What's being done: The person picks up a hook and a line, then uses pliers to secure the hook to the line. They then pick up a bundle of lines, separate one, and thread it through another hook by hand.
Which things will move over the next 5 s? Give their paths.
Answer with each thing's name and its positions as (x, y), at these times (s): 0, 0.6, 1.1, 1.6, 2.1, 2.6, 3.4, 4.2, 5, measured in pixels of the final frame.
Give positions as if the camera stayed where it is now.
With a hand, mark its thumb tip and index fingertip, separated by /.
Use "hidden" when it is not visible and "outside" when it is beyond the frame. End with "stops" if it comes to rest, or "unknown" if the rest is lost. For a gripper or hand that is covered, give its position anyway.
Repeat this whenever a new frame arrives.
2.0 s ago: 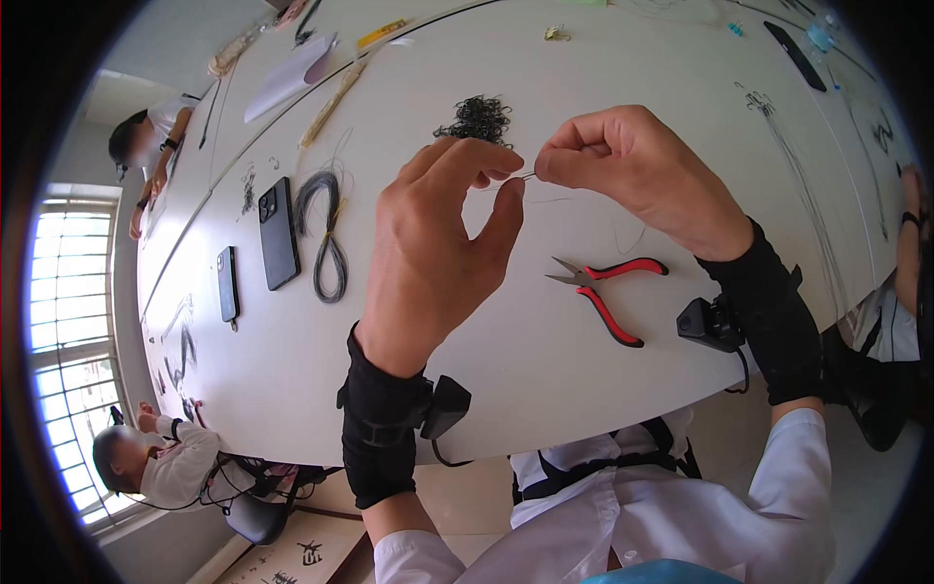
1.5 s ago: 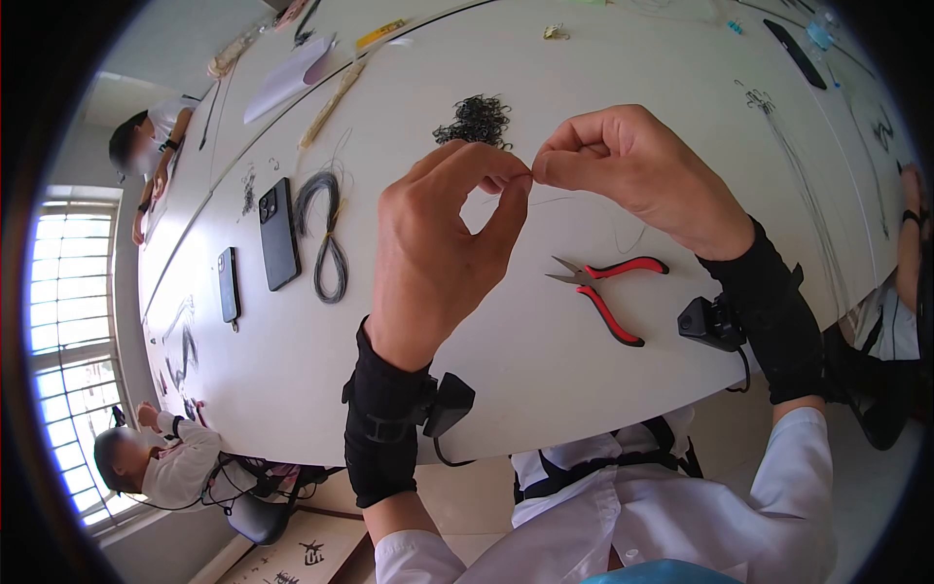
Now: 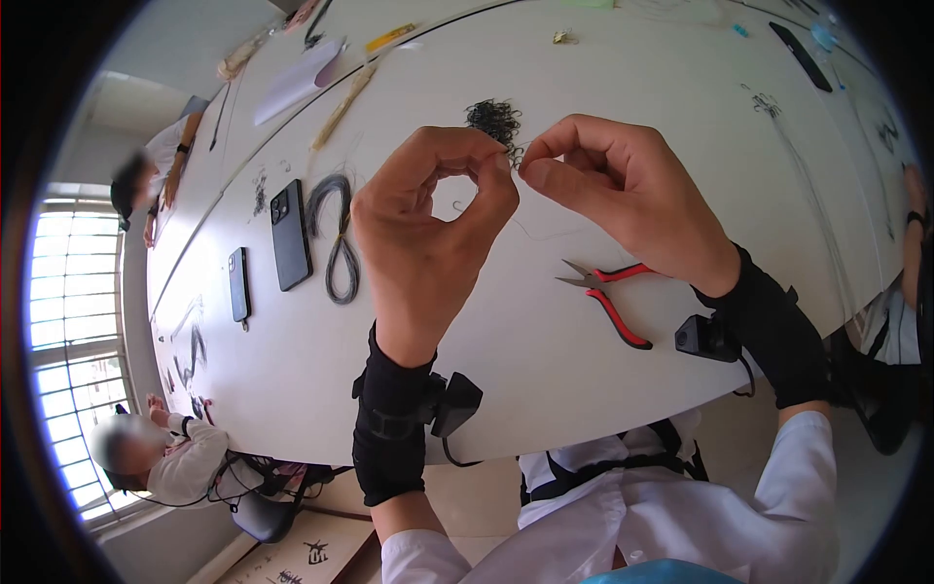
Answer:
small black fishing hook: (509, 158) (541, 173) (549, 181) (532, 159) (514, 147) (544, 165) (525, 148) (523, 150) (566, 172)
thin fishing line strand: (528, 226) (547, 160) (563, 179) (543, 159) (535, 222) (549, 166) (535, 152) (519, 226) (566, 162)
left hand: (496, 169)/(496, 150) (523, 192)/(524, 177) (528, 204)/(532, 182) (519, 178)/(513, 162) (504, 158)/(490, 150) (529, 181)/(526, 170) (482, 140)/(516, 178) (491, 152)/(514, 157) (545, 183)/(540, 167)
right hand: (534, 177)/(534, 180) (560, 156)/(569, 149) (556, 158)/(562, 165) (558, 156)/(559, 160) (542, 176)/(546, 168) (564, 160)/(560, 151) (556, 155)/(559, 164) (555, 170)/(553, 170) (571, 139)/(577, 145)

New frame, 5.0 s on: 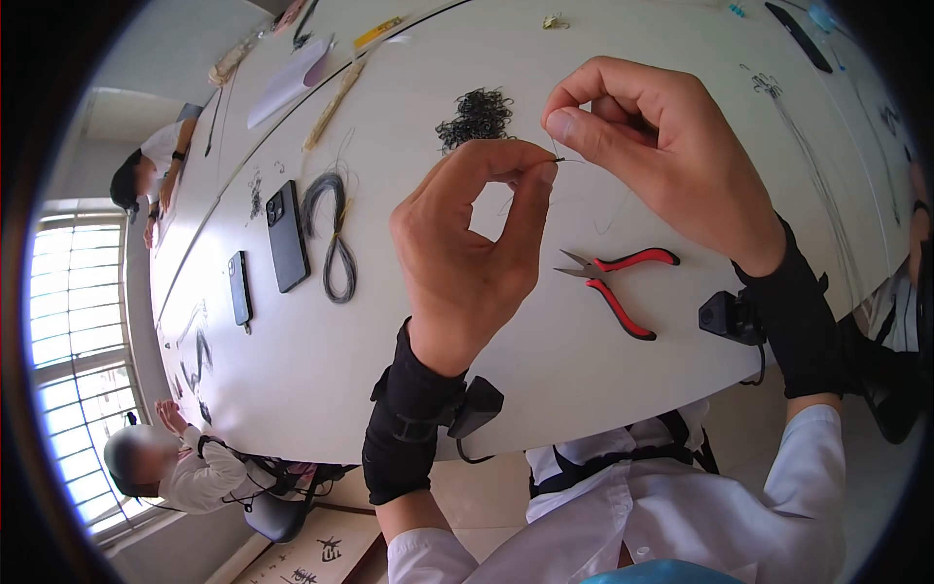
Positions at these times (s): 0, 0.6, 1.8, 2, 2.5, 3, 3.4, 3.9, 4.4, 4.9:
small black fishing hook: (556, 159) (511, 134) (551, 155) (526, 141) (552, 155) (547, 153) (535, 140) (553, 148) (556, 160) (551, 149)
thin fishing line strand: (556, 149) (527, 217) (551, 205) (543, 210) (554, 205) (551, 234) (543, 230) (550, 234) (571, 244) (569, 242)
left hand: (535, 172)/(528, 155) (500, 149)/(490, 144) (532, 169)/(524, 158) (515, 158)/(509, 152) (532, 171)/(530, 163) (531, 168)/(523, 164) (523, 159)/(514, 156) (536, 166)/(531, 163) (541, 173)/(536, 169) (536, 166)/(530, 160)
right hand: (559, 125)/(567, 131) (540, 174)/(541, 167) (557, 133)/(567, 133) (554, 167)/(564, 158) (563, 137)/(567, 137) (565, 142)/(575, 136) (559, 166)/(566, 164) (567, 132)/(575, 136) (571, 149)/(579, 145) (558, 156)/(560, 162)

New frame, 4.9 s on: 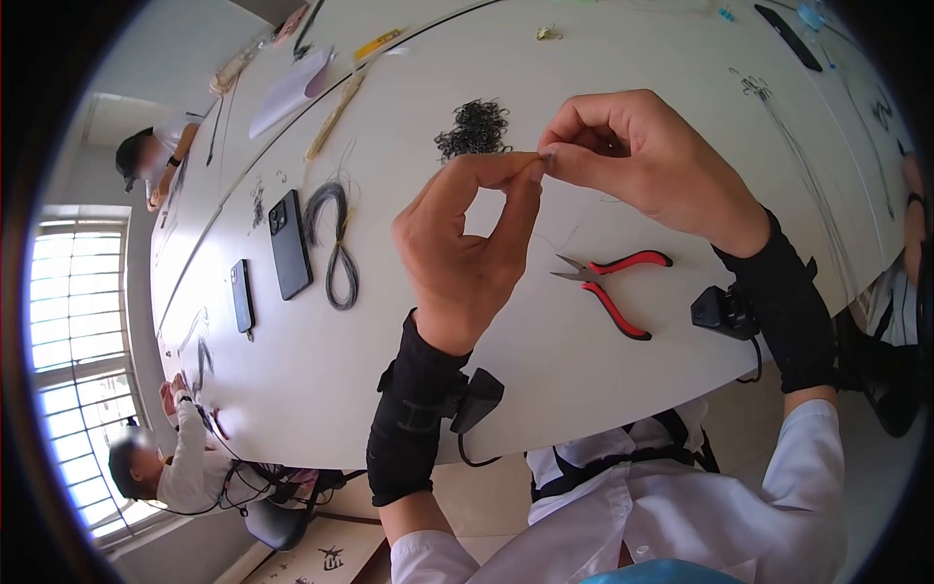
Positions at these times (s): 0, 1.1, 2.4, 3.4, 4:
small black fishing hook: (543, 156) (520, 143) hidden hidden hidden
red-handled pliers: (595, 276) (595, 276) (595, 276) (680, 206) (597, 183)
thin fishing line strand: (562, 244) (568, 236) (550, 159) (531, 253) (525, 264)
left hand: (530, 173)/(524, 167) (478, 153)/(514, 150) (440, 134)/(463, 143) (452, 134)/(475, 145) (494, 147)/(509, 150)
right hand: (550, 163)/(553, 168) (535, 153)/(537, 162) (596, 189)/(593, 152) (679, 227)/(678, 209) (587, 213)/(609, 186)

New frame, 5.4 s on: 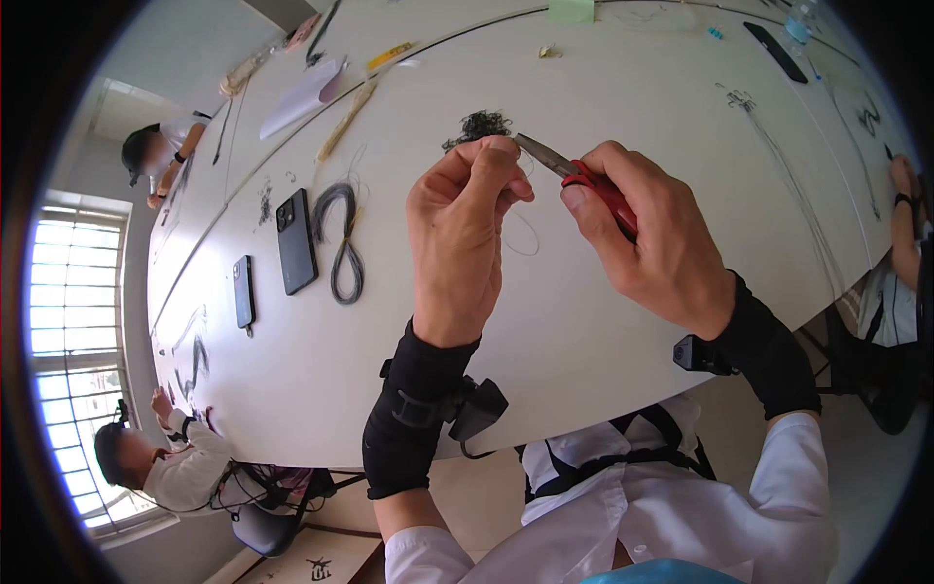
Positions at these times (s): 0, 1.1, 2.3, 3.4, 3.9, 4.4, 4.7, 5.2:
small black fishing hook: hidden hidden (556, 167) (540, 149) (539, 152) (535, 157) (563, 164) (585, 166)
red-handled pliers: (581, 177) (868, 130) (610, 99) (601, 182) (595, 182) (593, 165) (596, 128) (605, 133)
thin fishing line strand: (531, 242) (647, 79) (580, 193) (555, 216) (553, 216) (547, 216) (570, 121) (533, 193)
left hand: (496, 142)/(515, 164) (488, 146)/(500, 162) (526, 152)/(556, 165) (531, 152)/(536, 155) (532, 154)/(538, 161) (514, 155)/(533, 156) (537, 165)/(557, 163) (563, 187)/(566, 148)
right hand: (575, 198)/(595, 192) (869, 103)/(862, 114) (583, 154)/(593, 141) (606, 173)/(608, 231) (594, 176)/(607, 235) (591, 172)/(586, 206) (581, 161)/(568, 160) (614, 162)/(588, 171)

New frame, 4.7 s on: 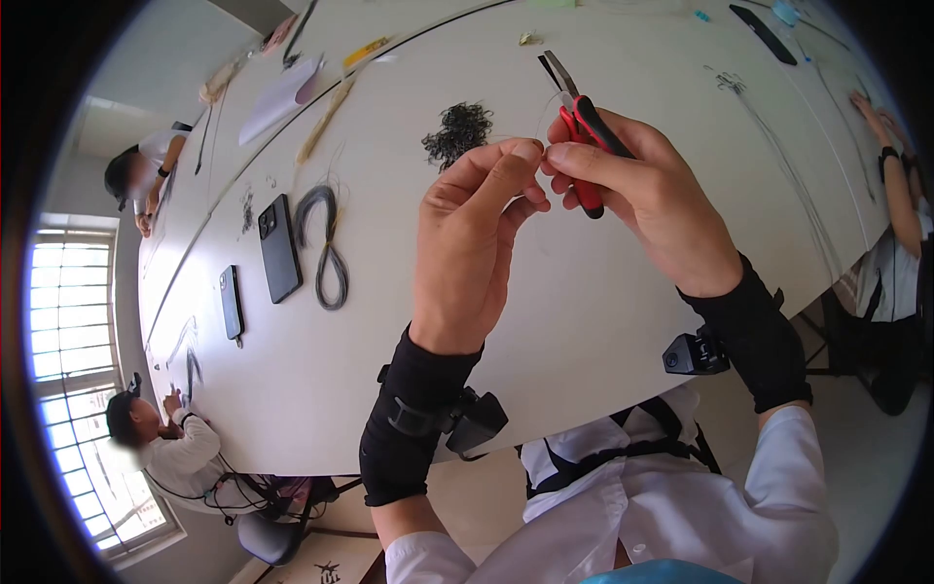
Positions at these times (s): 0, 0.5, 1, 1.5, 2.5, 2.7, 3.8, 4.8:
small black fishing hook: (543, 152) (566, 152) (553, 158) (517, 144) (510, 147) (508, 147) (540, 135) (531, 161)
red-handled pliers: (576, 111) (586, 116) (593, 146) (585, 186) (569, 190) (567, 190) (564, 292) (572, 314)
thin fishing line strand: (549, 105) (511, 184) (503, 182) (544, 164) (547, 151) (546, 152) (552, 166) (674, 104)
left hand: (514, 154)/(537, 151) (544, 177)/(545, 134) (528, 173)/(529, 160) (504, 160)/(494, 153) (503, 162)/(490, 156) (499, 160)/(488, 152) (520, 154)/(512, 142) (519, 177)/(522, 161)
right hand: (562, 147)/(549, 148) (598, 147)/(570, 158) (597, 146)/(590, 190) (585, 200)/(585, 223) (569, 201)/(576, 231) (566, 202)/(573, 232) (564, 322)/(560, 272) (833, 91)/(810, 82)

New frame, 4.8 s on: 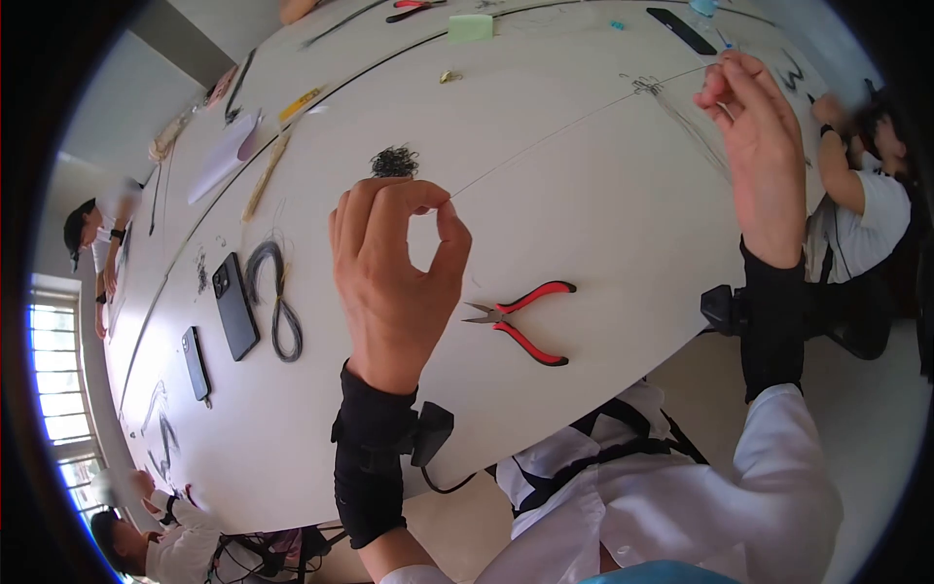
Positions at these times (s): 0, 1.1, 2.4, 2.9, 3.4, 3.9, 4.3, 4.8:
thin fishing line strand: (572, 123) (749, 156) hidden hidden hidden hidden hidden hidden
thin fishing line strand: hidden hidden hidden hidden hidden hidden (245, 348) (370, 234)
left hand: (439, 216)/(437, 202) (611, 366)/(623, 353) (454, 325)/(455, 316) (266, 361)/(268, 338) (269, 340)/(281, 317) (276, 322)/(282, 307) (272, 315)/(277, 303) (349, 246)/(403, 243)
right hand: (736, 71)/(713, 69) (817, 103)/(816, 107) (398, 223)/(410, 213) (302, 341)/(302, 335) (301, 342)/(304, 338) (297, 348)/(303, 341) (264, 280)/(282, 281) (374, 226)/(392, 212)

